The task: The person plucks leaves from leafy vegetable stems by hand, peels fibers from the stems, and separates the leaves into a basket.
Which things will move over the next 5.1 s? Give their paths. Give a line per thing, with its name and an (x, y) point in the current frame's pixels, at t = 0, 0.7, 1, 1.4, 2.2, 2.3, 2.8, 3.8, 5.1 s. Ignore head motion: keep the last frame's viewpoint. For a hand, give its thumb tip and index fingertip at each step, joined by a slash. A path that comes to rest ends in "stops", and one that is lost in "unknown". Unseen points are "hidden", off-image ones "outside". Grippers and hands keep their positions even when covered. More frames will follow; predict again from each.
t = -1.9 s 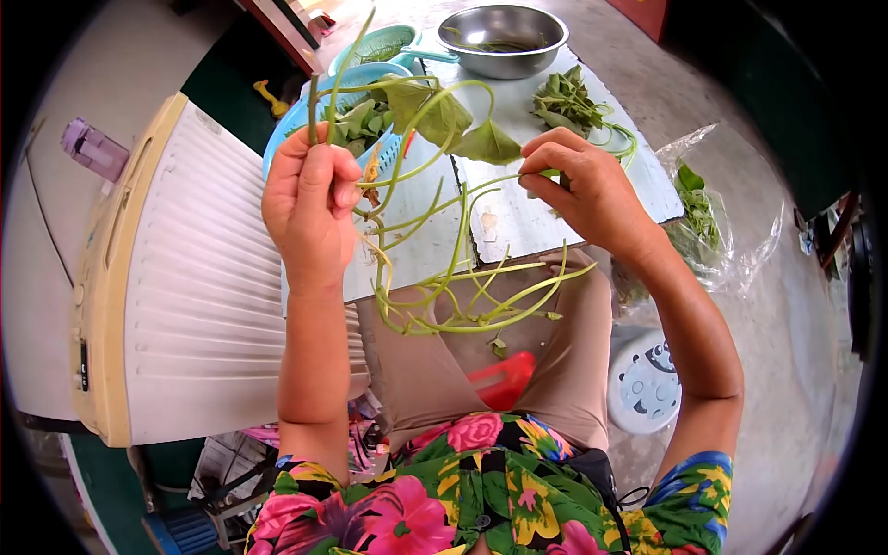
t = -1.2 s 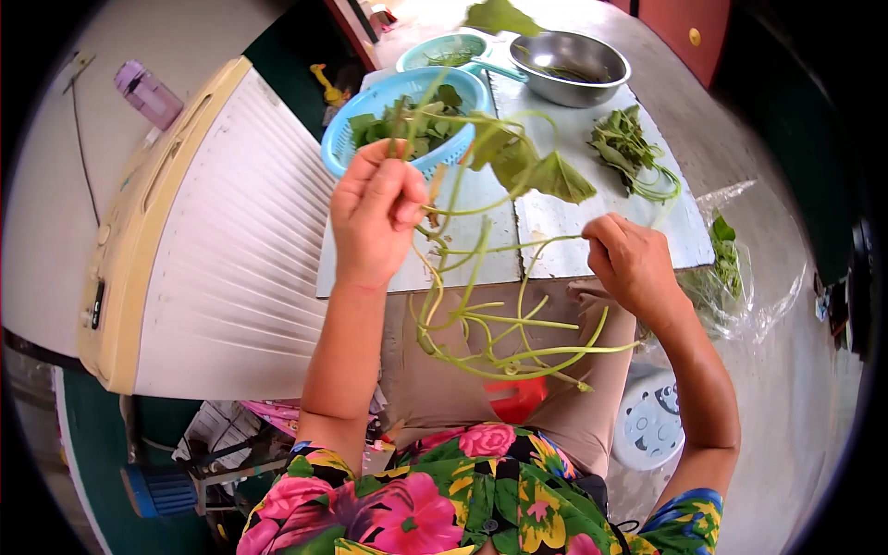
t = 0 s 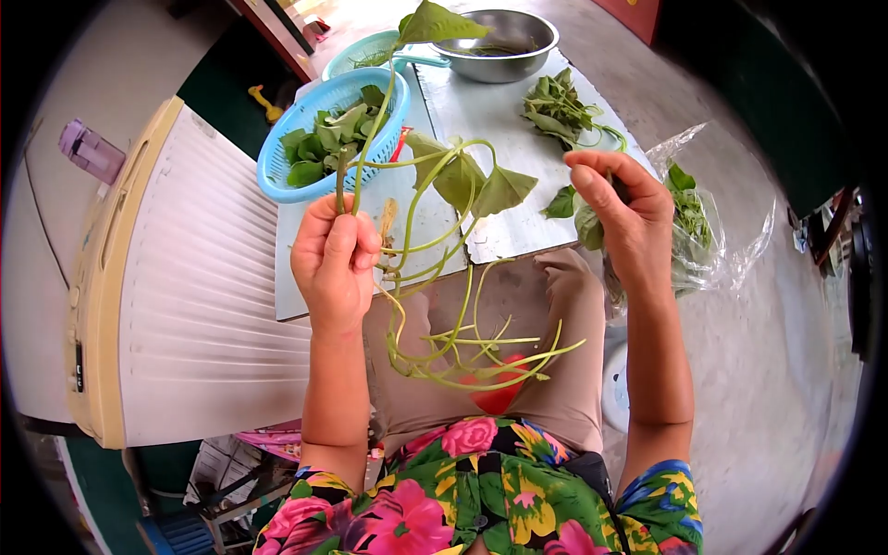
long green vine with branching stems: (409, 257) (414, 260) (421, 271) (420, 277) (415, 282) (413, 284) (421, 289) (407, 300) (425, 308)
handful of green leaves: (591, 222) (566, 228) (579, 241) (568, 256) (561, 256) (551, 262) (556, 270) (589, 261) (524, 234)
left hand: (344, 217)/(351, 198) (319, 230)/(324, 212) (313, 247)/(317, 226) (318, 255)/(325, 235) (322, 253)/(327, 234) (320, 255)/(324, 236) (332, 259)/(335, 241) (331, 265)/(334, 247) (359, 273)/(369, 255)
right hand: (577, 171)/(573, 159) (555, 207)/(556, 211) (577, 221)/(575, 219) (570, 241)/(570, 233) (566, 235)/(562, 232) (560, 237)/(555, 235) (563, 246)/(558, 243) (610, 235)/(603, 233) (494, 226)/(482, 210)

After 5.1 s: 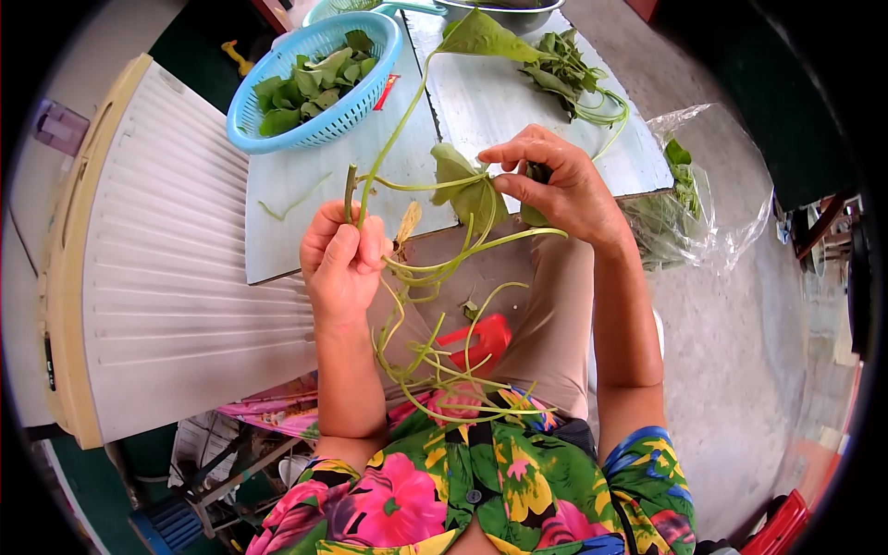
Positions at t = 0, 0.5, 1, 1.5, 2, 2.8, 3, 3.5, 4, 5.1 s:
long green vine with branching stems: (423, 271) (419, 265) (418, 258) (423, 258) (423, 249) (427, 253) (424, 251) (424, 249) (435, 246) (407, 255)
handful of green leaves: (536, 191) (532, 188) (536, 184) (536, 183) (572, 166) (550, 156) (550, 158) (560, 189) (554, 222) (591, 227)
left hand: (346, 230)/(359, 208) (337, 225)/(354, 207) (350, 220)/(359, 203) (365, 230)/(374, 216) (377, 240)/(382, 226) (384, 260)/(389, 246) stops
right hand: (502, 181)/(489, 162) (505, 173)/(503, 170) (527, 157)/(527, 151) (544, 150)/(541, 152) (596, 127)/(594, 123) (536, 126)/(536, 115) (542, 136)/(543, 126) (565, 172)/(564, 158) (570, 200)/(566, 192) (626, 194)/(614, 199)

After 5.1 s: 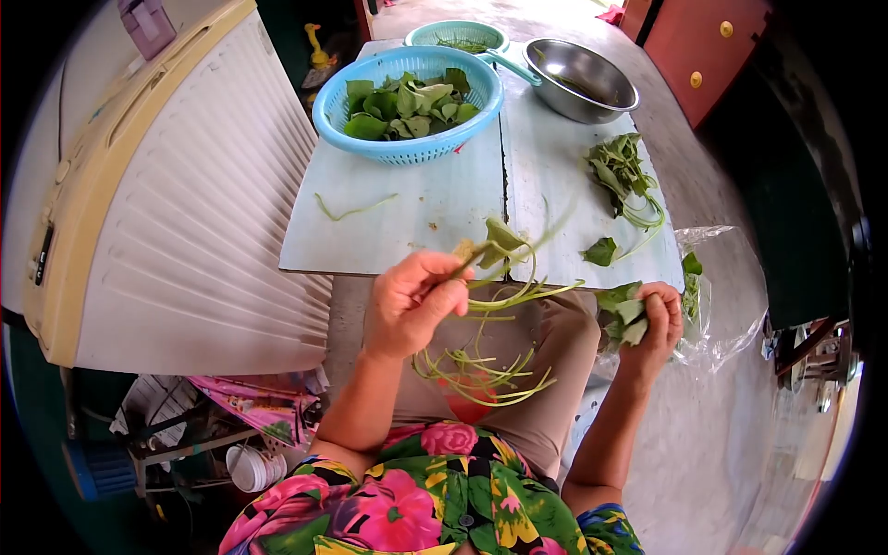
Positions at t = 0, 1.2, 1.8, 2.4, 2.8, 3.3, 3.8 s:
long green vine with branching stems: (493, 298) (454, 308) (435, 313) (417, 305) (416, 287) (416, 285) (417, 276)
handful of green leaves: (623, 314) (623, 321) (578, 300) (559, 321) (558, 333) (561, 330) (563, 313)
left hand: (455, 283)/(461, 272) (403, 222)/(415, 215) (424, 226)/(437, 222) (432, 233)/(451, 228) (426, 227)/(436, 227) stops
right hand: (656, 295)/(647, 296) (644, 292)/(647, 285) (565, 271)/(576, 234) (549, 294)/(550, 292) (556, 308)/(556, 304) (564, 301)/(564, 299) (571, 289)/(572, 287)

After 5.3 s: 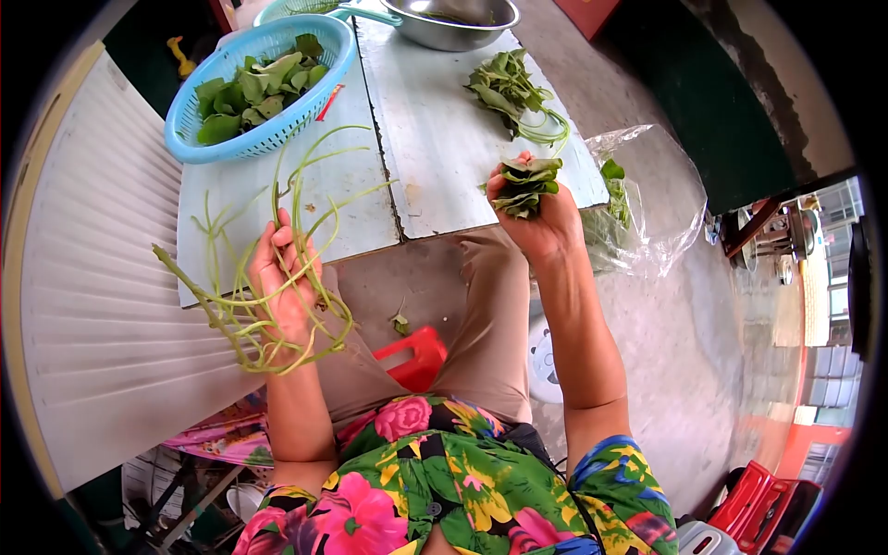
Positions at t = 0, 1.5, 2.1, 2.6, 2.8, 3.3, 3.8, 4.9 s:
long green vine with branching stems: (277, 284) (197, 250) (354, 456) (445, 427) (494, 259) (378, 93) (331, 63) (331, 63)
left hand: (271, 226)/(283, 213) (273, 202)/(285, 195) (275, 230)/(282, 219) (258, 188)/(259, 176) (278, 137)/(285, 125) (354, 97)/(355, 87) (352, 192)/(342, 154) (351, 318)/(346, 290)
right hand: (527, 163)/(524, 157) outside (631, 221)/(609, 217) (581, 280)/(568, 284) (510, 284)/(499, 276) (439, 208)/(431, 209) unknown

